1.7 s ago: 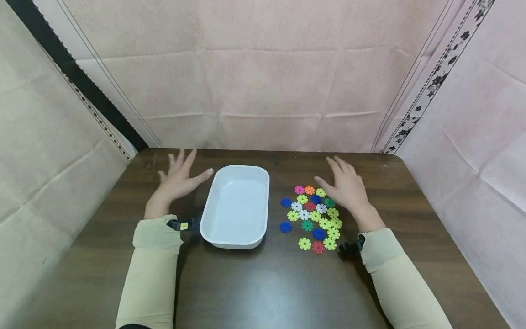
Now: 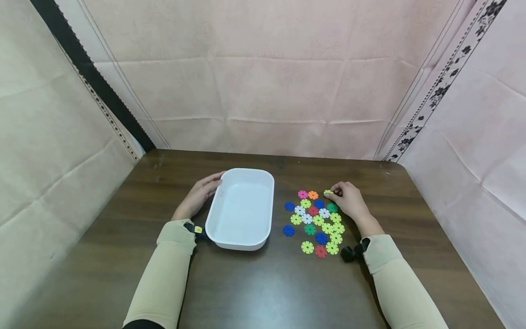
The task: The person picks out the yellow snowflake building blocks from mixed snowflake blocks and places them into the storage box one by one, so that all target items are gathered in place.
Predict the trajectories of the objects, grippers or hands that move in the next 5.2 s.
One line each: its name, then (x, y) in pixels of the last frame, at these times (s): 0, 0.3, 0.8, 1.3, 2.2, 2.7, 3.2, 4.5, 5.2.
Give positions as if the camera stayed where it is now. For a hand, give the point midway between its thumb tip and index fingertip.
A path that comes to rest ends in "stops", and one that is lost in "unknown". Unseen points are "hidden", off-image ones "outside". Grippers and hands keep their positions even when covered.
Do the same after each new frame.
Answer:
yellow snowflake block: (328, 193) (329, 192) (325, 191) (292, 191) (233, 192) stops

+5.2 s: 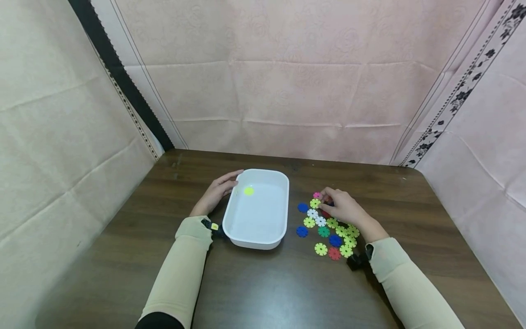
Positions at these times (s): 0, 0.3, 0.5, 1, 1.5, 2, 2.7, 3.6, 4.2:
yellow snowflake block: (315, 203) (311, 199) (298, 198) (263, 192) stops
right hand: (317, 203) (312, 199) (300, 196) (263, 188) (257, 190) (257, 187) (255, 186) (259, 184) (285, 188)

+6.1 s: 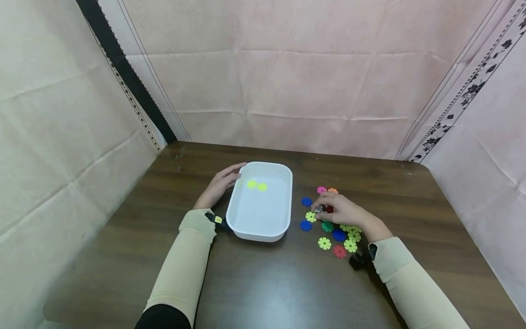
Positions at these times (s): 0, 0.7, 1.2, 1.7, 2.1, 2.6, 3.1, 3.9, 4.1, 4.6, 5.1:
yellow snowflake block: (311, 217) (311, 217) (311, 217) (311, 217) (311, 217) (311, 217) (311, 217) (311, 217) (311, 215) (311, 214) (307, 204)
right hand: (312, 215) (311, 215) (312, 215) (312, 215) (312, 215) (312, 214) (312, 214) (315, 213) (312, 216) (310, 215) (305, 202)

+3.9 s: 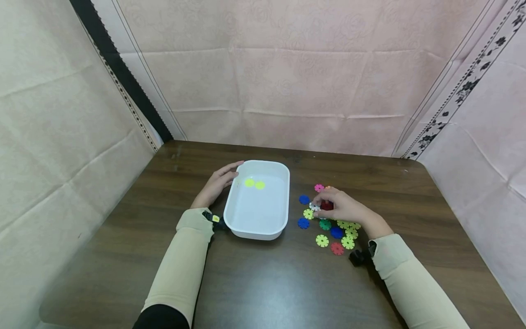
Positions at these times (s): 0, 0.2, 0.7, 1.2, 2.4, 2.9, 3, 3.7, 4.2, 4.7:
yellow snowflake block: (308, 214) (308, 213) (308, 213) (304, 202) (275, 192) stops
yellow snowflake block: hidden hidden hidden hidden (351, 214) (351, 212) (352, 212) (265, 190) (246, 193) (247, 197)
right hand: (312, 211) (309, 214) (307, 213) (302, 201) (340, 200) (353, 213) (354, 213) (266, 188) (246, 192) (245, 187)

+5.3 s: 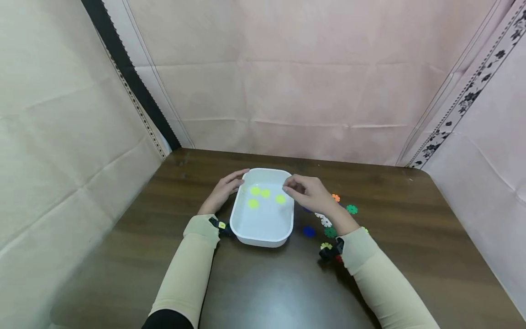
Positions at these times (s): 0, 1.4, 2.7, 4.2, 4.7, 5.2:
yellow snowflake block: hidden (336, 220) (301, 198) (267, 203) stops
right hand: (282, 190) (335, 222) (301, 196) (263, 199) (261, 196) (271, 191)

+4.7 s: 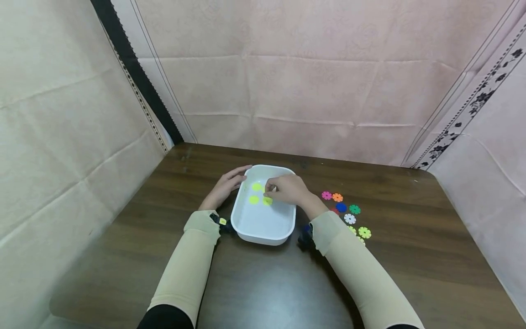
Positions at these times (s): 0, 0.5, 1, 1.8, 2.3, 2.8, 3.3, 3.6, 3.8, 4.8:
yellow snowflake block: (328, 249) (328, 249) (328, 249) (328, 249) (328, 249) (328, 249) (328, 247) (326, 244) (326, 242) (325, 227)
right hand: (263, 194) (273, 189) (298, 205) (319, 228) (321, 227) (323, 229) (323, 241) (323, 242) (323, 243) (322, 225)

